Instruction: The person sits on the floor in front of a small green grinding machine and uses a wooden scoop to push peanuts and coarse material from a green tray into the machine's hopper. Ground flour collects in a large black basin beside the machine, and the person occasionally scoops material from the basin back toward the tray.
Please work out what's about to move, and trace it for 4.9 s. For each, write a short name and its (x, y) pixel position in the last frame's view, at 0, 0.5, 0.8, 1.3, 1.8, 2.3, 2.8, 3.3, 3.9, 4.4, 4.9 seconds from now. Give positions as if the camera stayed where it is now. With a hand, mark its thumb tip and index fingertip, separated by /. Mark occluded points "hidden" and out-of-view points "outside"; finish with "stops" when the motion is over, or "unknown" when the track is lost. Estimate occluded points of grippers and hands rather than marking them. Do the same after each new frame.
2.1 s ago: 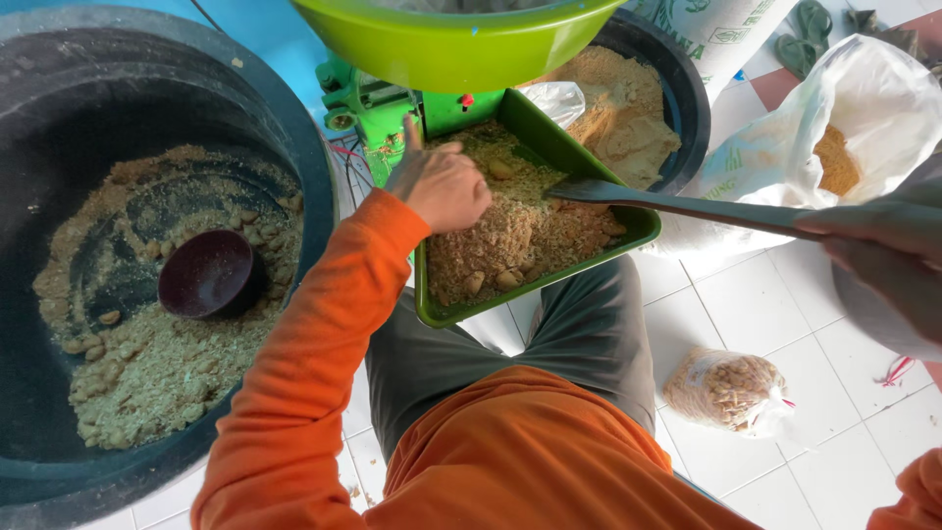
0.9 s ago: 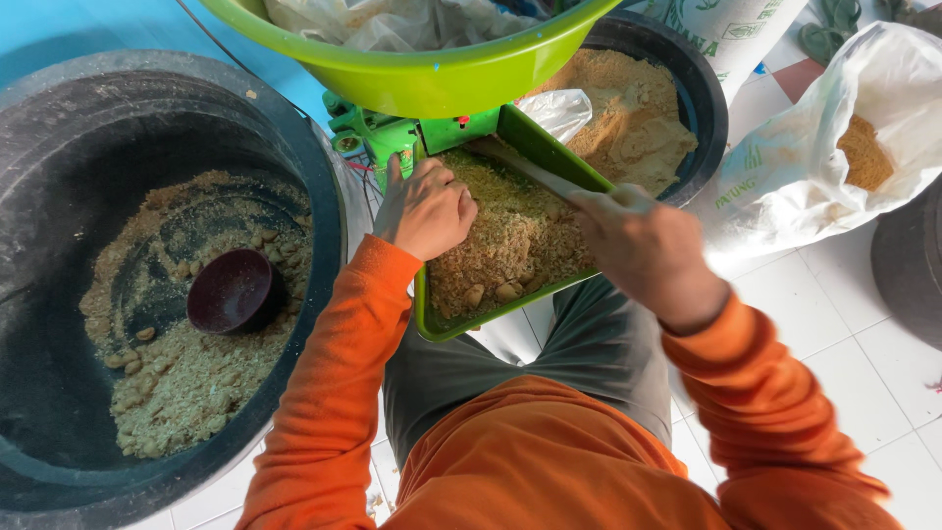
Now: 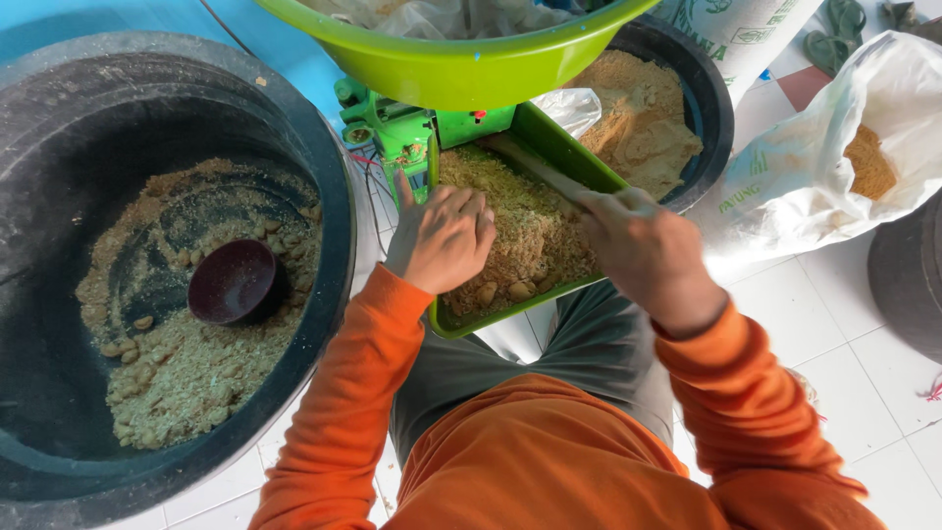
long wooden spatula: (553, 177) (555, 187) (568, 212) (525, 214) (648, 210) (558, 229) (547, 233) (526, 207) (541, 202) (579, 241) (545, 200)
left hand: (487, 216)/(477, 210) (484, 240)/(478, 224) (483, 242)/(478, 229) (481, 244)/(473, 231) (497, 257)/(498, 241) (472, 241)/(465, 235) (468, 246)/(463, 239) (467, 248)/(464, 237) (466, 248)/(461, 238) (462, 254)/(454, 239) (458, 259)/(458, 232)
right hand: (585, 216)/(585, 198) (613, 225)/(612, 208) (614, 235)/(647, 223) (554, 265)/(590, 251) (777, 246)/(795, 249) (633, 259)/(654, 256) (592, 274)/(619, 272) (560, 259)/(575, 251) (570, 254)/(581, 238) (665, 296)/(661, 271) (580, 240)/(579, 226)

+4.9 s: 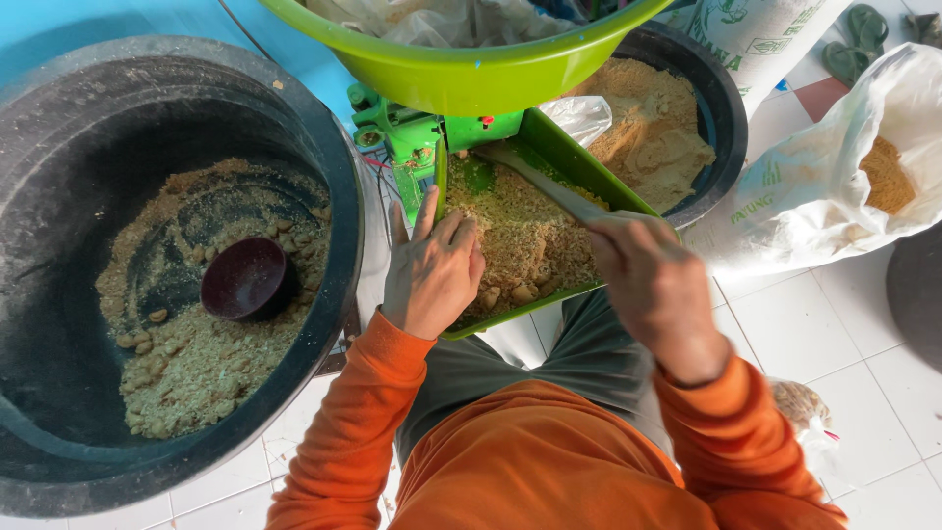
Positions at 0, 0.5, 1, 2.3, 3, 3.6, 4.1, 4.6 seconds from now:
long wooden spatula: (559, 194) (549, 200) (618, 212) (542, 199) (578, 200) (545, 212) (585, 217) (561, 233)
left hand: (472, 252)/(472, 226) (467, 248)/(471, 229) (473, 244)/(480, 223) (464, 286)/(459, 269) (473, 208)/(469, 203) (456, 271)/(453, 264) (460, 219)/(470, 215) (463, 216)/(462, 214)
right hand: (595, 235)/(594, 221) (580, 252)/(583, 235) (678, 268)/(690, 247) (569, 261)/(583, 247) (616, 248)/(633, 235) (582, 275)/(597, 265) (643, 270)/(661, 261) (609, 292)/(629, 284)

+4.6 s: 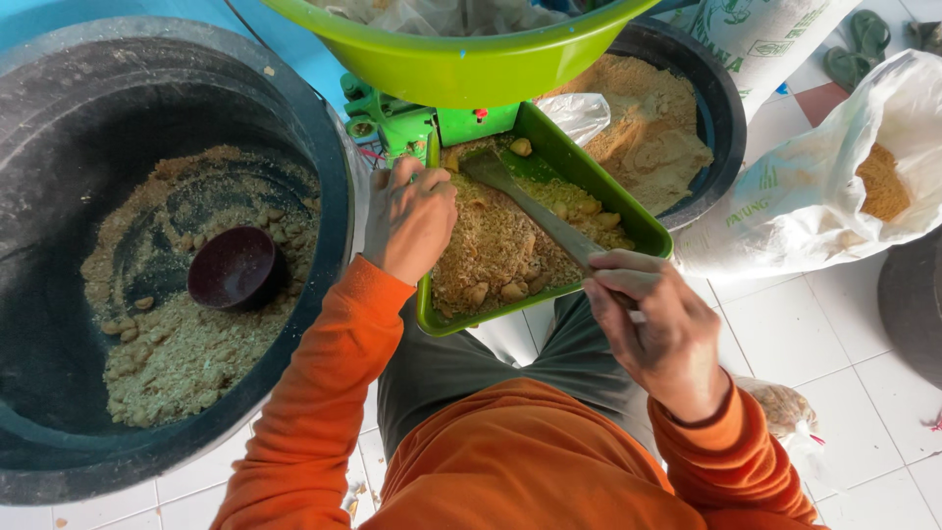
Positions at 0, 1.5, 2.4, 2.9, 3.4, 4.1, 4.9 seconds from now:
long wooden spatula: (548, 221) (718, 244) (659, 236) (672, 262) (620, 217) (520, 192) (549, 185)
left hand: (451, 201)/(449, 199) (502, 281)/(502, 278) (464, 193)/(462, 190) (456, 234)/(481, 221) (486, 247)/(489, 218) (486, 249)/(487, 217) (490, 255)/(494, 217)
right hand: (594, 282)/(613, 275) (940, 396)/(904, 361) (770, 296)/(802, 304) (814, 332)/(824, 319) (695, 270)/(722, 270) (574, 256)/(588, 244) (605, 252)/(617, 239)

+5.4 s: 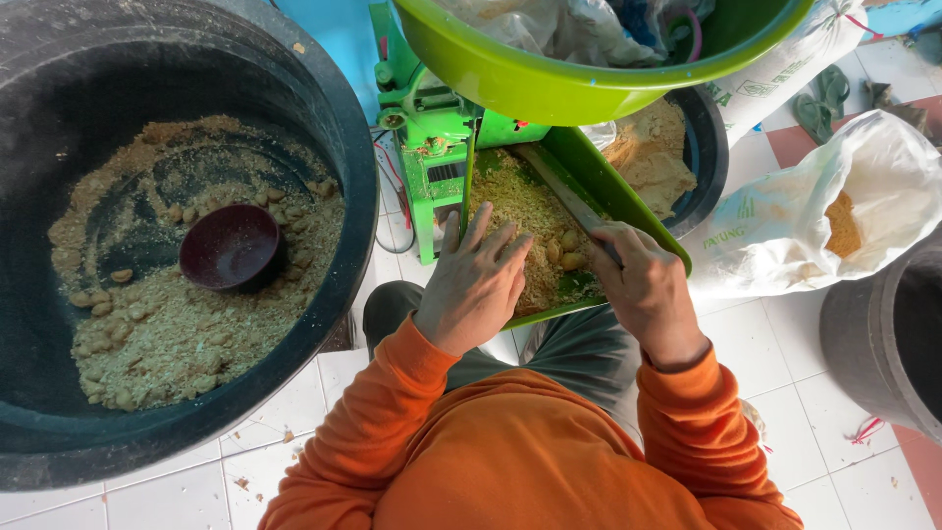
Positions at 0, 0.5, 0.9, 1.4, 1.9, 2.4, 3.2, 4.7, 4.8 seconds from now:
long wooden spatula: (571, 200) (577, 202) (633, 226) (595, 212) (617, 211) (602, 206) (682, 239) (607, 215) (614, 231)
right hand: (595, 248)/(601, 232) (613, 253)/(617, 238) (708, 285)/(719, 280) (652, 266)/(662, 255) (679, 254)/(713, 248) (637, 265)/(654, 257) (777, 303)/(802, 290) (652, 272)/(669, 266) (668, 288)/(687, 286)

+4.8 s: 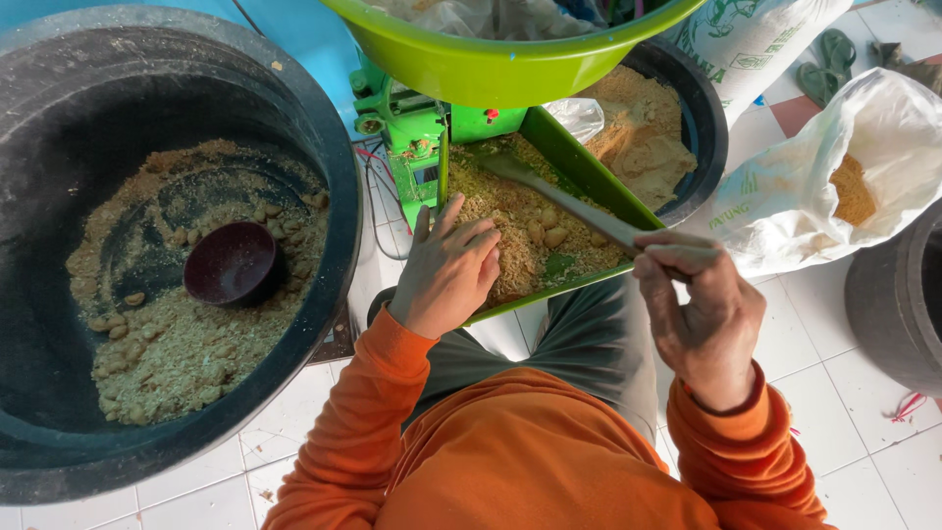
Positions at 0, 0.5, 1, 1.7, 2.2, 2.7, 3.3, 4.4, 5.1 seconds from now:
long wooden spatula: (577, 209) (655, 218) (558, 185) (635, 229) (538, 208) (523, 194) (593, 213) (678, 223) (598, 197)
right hand: (636, 260)/(652, 256) (754, 278)/(777, 268) (596, 235)/(606, 227) (729, 270)/(779, 255) (591, 268)/(610, 263) (550, 251)/(559, 238) (654, 269)/(666, 261) (778, 291)/(803, 271) (663, 243)/(683, 240)

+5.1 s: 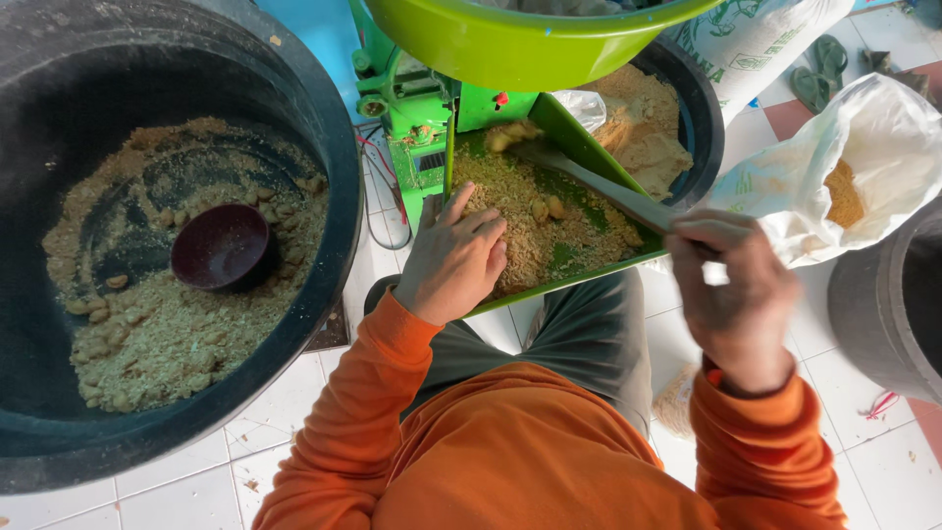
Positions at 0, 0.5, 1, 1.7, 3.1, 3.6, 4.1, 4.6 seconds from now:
long wooden spatula: (611, 190) (605, 196) (608, 187) (587, 184) (679, 230) (586, 207) (552, 198) (536, 184)
right hand: (675, 239)/(697, 236) (664, 234)/(685, 235) (670, 230)/(694, 231) (632, 224)/(649, 219) (818, 310)/(835, 295) (638, 265)/(658, 258) (600, 255)/(619, 249) (578, 248)/(588, 239)

